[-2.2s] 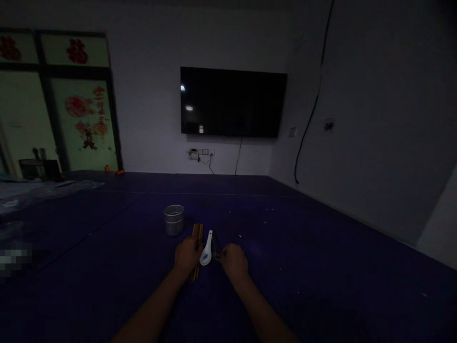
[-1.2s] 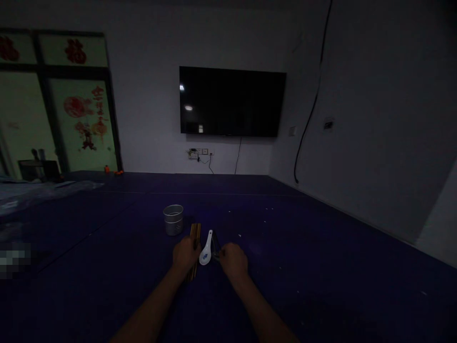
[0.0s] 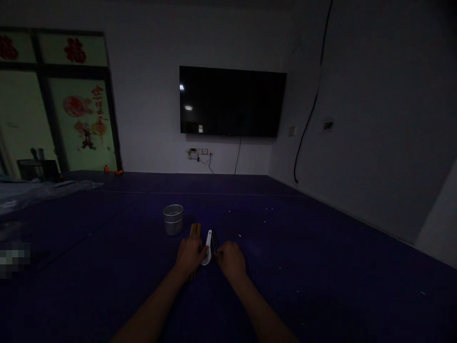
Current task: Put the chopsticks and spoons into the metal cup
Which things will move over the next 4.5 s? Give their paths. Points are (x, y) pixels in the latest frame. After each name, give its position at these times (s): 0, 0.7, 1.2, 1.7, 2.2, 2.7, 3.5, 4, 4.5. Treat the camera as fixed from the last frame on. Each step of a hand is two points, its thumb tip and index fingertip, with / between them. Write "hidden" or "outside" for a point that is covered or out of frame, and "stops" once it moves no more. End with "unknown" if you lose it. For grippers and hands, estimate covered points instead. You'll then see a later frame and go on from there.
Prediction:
left hand: (206, 247)/(202, 252) (204, 249)/(201, 252) (202, 249)/(201, 251) (202, 248)/(201, 250) (202, 249)/(201, 250) (202, 248)/(201, 250) (206, 246)/(202, 248) (208, 249)/(205, 243) (209, 250)/(207, 244)
right hand: (221, 255)/(217, 255) (221, 254)/(214, 255) (219, 256)/(214, 255) (219, 255)/(214, 258) (216, 254)/(213, 256) (227, 254)/(221, 252) (228, 250)/(221, 251) (229, 249)/(224, 253) (222, 250)/(218, 254)

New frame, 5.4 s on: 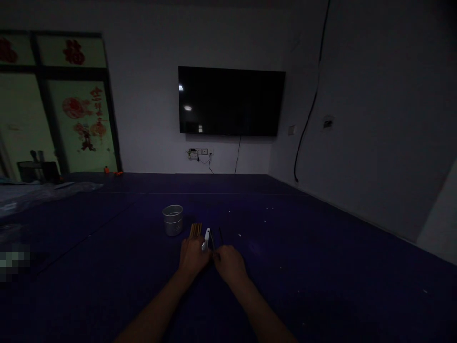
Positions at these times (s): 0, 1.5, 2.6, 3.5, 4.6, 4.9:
left hand: (206, 250)/(205, 248) (204, 237)/(203, 252) (204, 245)/(202, 254) (203, 246)/(201, 256) (198, 245)/(195, 244) (199, 243)/(196, 243)
right hand: (217, 255)/(216, 261) (210, 254)/(206, 250) (209, 257)/(203, 254) (208, 258)/(202, 253) (217, 252)/(213, 256) (216, 254)/(213, 258)

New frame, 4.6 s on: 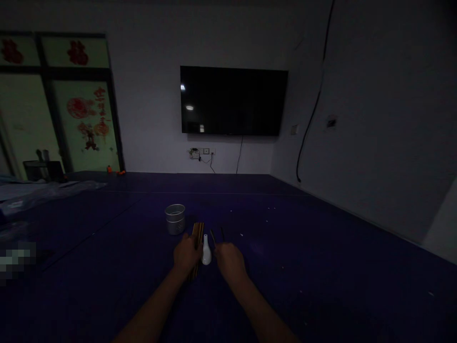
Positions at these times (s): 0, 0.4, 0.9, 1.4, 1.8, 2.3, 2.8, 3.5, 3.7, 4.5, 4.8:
right hand: (219, 251)/(215, 255) (218, 254)/(215, 257) (214, 262)/(216, 259) (221, 254)/(217, 253) (223, 250)/(217, 246) (220, 257)/(216, 259) (218, 258)/(214, 258) (231, 249)/(223, 245) (234, 253)/(226, 248) (229, 251)/(228, 248) (233, 250)/(231, 251)

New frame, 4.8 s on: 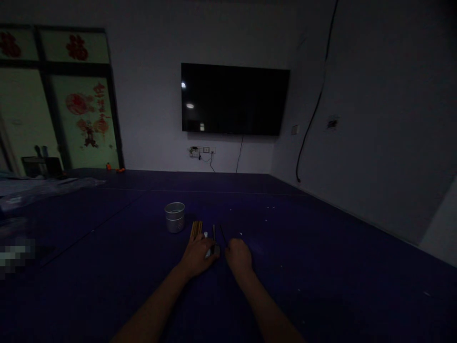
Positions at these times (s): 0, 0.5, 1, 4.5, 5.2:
right hand: (232, 249)/(229, 250) (232, 247)/(230, 250) (225, 247)/(225, 254) (210, 255)/(203, 245) (224, 251)/(219, 255)

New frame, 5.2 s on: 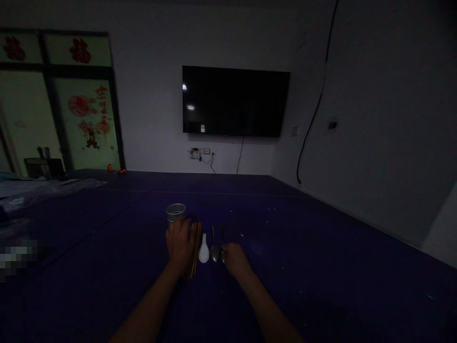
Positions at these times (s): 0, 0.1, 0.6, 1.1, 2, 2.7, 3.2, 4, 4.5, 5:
metal cup: (176, 214) (176, 214) (175, 217) (216, 224) (253, 229) stops
left hand: (188, 229)/(190, 220) (183, 227)/(184, 215) (175, 224)/(179, 216) (208, 238)/(214, 233) (193, 236)/(185, 239) (193, 238)/(187, 242) (192, 239)/(191, 241) (189, 240)/(186, 240) (188, 242)/(185, 245) (185, 242)/(183, 243)
right hand: (225, 253)/(220, 256) (224, 252)/(219, 256) (226, 246)/(219, 241) (216, 241)/(230, 213) (243, 230)/(259, 222) (241, 226)/(273, 217) (219, 243)/(213, 242) stops

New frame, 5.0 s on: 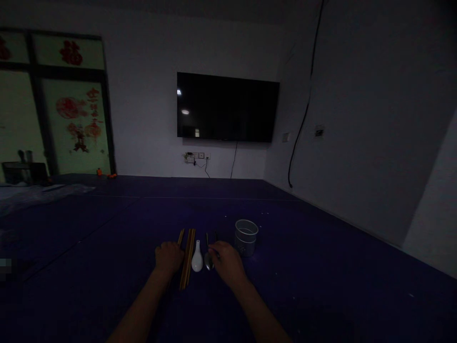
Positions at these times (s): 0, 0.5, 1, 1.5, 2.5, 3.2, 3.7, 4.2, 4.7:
pair of wooden chopsticks: (176, 255) (178, 246) (218, 239) (287, 228) (262, 223) stops
left hand: (178, 250)/(176, 251) (181, 244)/(178, 245) (212, 248)/(212, 249) (192, 237)/(194, 233) (184, 240)/(186, 242) (188, 247)/(186, 247) (187, 248)/(187, 247) (186, 250)/(187, 248) (185, 251)/(179, 252)
right hand: (212, 250)/(205, 250) (212, 248)/(207, 246) (213, 238)/(209, 252) (285, 225)/(275, 223) (259, 221)/(261, 224) (208, 254)/(204, 253) stops

